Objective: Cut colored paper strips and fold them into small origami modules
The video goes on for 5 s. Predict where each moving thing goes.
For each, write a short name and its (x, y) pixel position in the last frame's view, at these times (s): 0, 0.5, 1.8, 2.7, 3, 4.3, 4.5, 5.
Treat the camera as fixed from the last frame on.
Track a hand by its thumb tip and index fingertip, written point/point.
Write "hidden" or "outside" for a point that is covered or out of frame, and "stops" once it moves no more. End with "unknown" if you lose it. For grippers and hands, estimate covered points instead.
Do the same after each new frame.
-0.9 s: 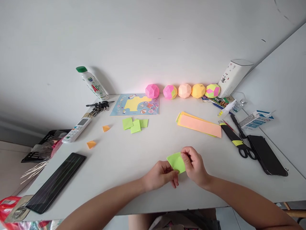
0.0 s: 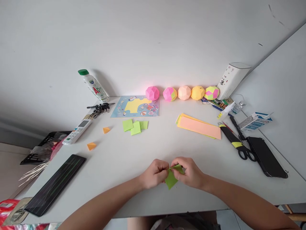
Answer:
folded green paper: (172, 177) (172, 179) (176, 171) (176, 171) (178, 168) (171, 160) (170, 157) (168, 156)
left hand: (167, 174)/(163, 178) (167, 174)/(160, 176) (170, 164)/(169, 164) (171, 166)/(167, 167) (169, 159)/(165, 162) (174, 166)/(171, 174) (172, 162)/(167, 172) (164, 153)/(160, 163)
right hand: (174, 170)/(173, 171) (179, 170)/(179, 172) (180, 162)/(182, 168) (180, 164)/(183, 166) (182, 160)/(186, 163) (181, 168)/(175, 158) (182, 158)/(179, 151) (177, 155)/(175, 156)

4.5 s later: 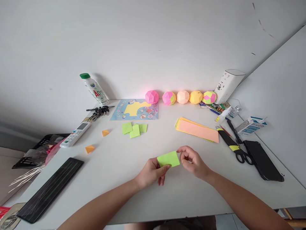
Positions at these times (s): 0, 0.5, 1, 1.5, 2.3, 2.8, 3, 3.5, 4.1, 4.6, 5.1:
folded green paper: (168, 160) (167, 159) (131, 131) stops
peach paper strip: (198, 131) (198, 131) (198, 131) (198, 131) (200, 131) (200, 130) (199, 131) (199, 131) (168, 164) (177, 152) (177, 160)
left hand: (171, 165)/(166, 176) (163, 156)/(159, 166) (127, 133)/(126, 136) (164, 160)/(154, 145) (178, 163)/(181, 166) (178, 163)/(181, 164) (178, 164)/(181, 165) (175, 161)/(181, 162) (166, 145)/(178, 147) (174, 153)/(179, 151) (177, 157)/(183, 157)
right hand: (181, 162)/(177, 154) (176, 158)/(174, 159) (176, 159)/(173, 162) (182, 147)/(179, 151) (187, 131)/(186, 124) (187, 131)/(189, 125) (188, 131)/(188, 125) (190, 129)/(186, 130) (178, 168)/(172, 170) (184, 153)/(185, 156) (183, 153)/(183, 146)

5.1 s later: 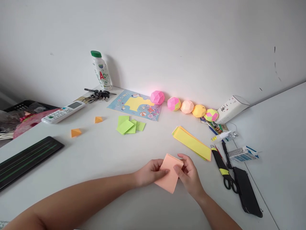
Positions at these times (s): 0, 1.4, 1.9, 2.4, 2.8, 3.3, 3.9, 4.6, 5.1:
peach paper strip: (169, 173) (166, 181) (166, 182) (166, 180) (167, 180) (167, 180) (167, 180) (166, 180) (164, 188)
left hand: (170, 170)/(175, 170) (166, 164)/(166, 170) (166, 164)/(166, 170) (165, 162)/(165, 167) (165, 163)/(165, 168) (166, 163)/(165, 167) (166, 163)/(165, 168) (166, 163)/(165, 168) (169, 170)/(167, 175)
right hand: (176, 166)/(176, 157) (173, 169)/(172, 173) (173, 169)/(172, 173) (174, 168)/(175, 175) (175, 167)/(175, 175) (175, 167)/(175, 175) (175, 168)/(175, 175) (175, 168)/(176, 176) (171, 171)/(168, 173)

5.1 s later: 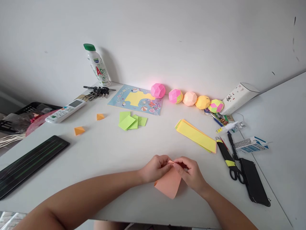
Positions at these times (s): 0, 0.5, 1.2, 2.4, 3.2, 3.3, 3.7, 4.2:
peach paper strip: (169, 181) (169, 183) (170, 182) (170, 184) (170, 184) (170, 184) (171, 183) (173, 175)
left hand: (173, 163)/(171, 169) (172, 166)/(168, 172) (172, 165)/(166, 171) (172, 165)/(165, 171) (172, 166)/(166, 171) (172, 166)/(166, 171) (173, 166)/(168, 171) (164, 187)/(154, 185)

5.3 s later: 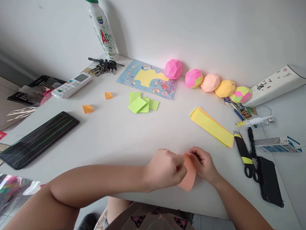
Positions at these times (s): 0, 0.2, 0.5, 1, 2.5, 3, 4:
peach paper strip: (189, 174) (184, 174) (184, 173) (183, 175) (198, 157) (198, 156) (201, 153)
left hand: (179, 164)/(173, 169) (188, 155)/(185, 155) (190, 157)/(186, 160) (191, 157)/(183, 162) (189, 153)/(183, 157) (190, 159)/(183, 163) (192, 156)/(183, 163)
right hand: (189, 153)/(190, 159) (190, 153)/(190, 159) (192, 155)/(191, 161) (190, 157)/(188, 160) (214, 146)/(209, 149) (215, 147)/(210, 149) (219, 146)/(213, 147)

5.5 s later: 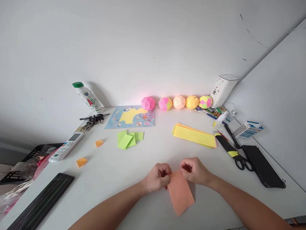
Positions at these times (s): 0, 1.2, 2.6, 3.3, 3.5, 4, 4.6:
peach paper strip: (180, 192) (181, 160) (173, 177) (175, 181) (176, 181) (178, 179) (178, 180)
left hand: (171, 180)/(168, 179) (167, 163)/(168, 173) (177, 176)/(186, 177) (181, 181)/(189, 178) (180, 180)/(187, 174) (177, 171)/(181, 176) (177, 172)/(182, 177)
right hand: (184, 171)/(184, 173) (192, 160)/(190, 163) (178, 171)/(175, 171) (175, 173)/(173, 177) (175, 173)/(175, 177) (177, 169)/(179, 173) (177, 169)/(179, 173)

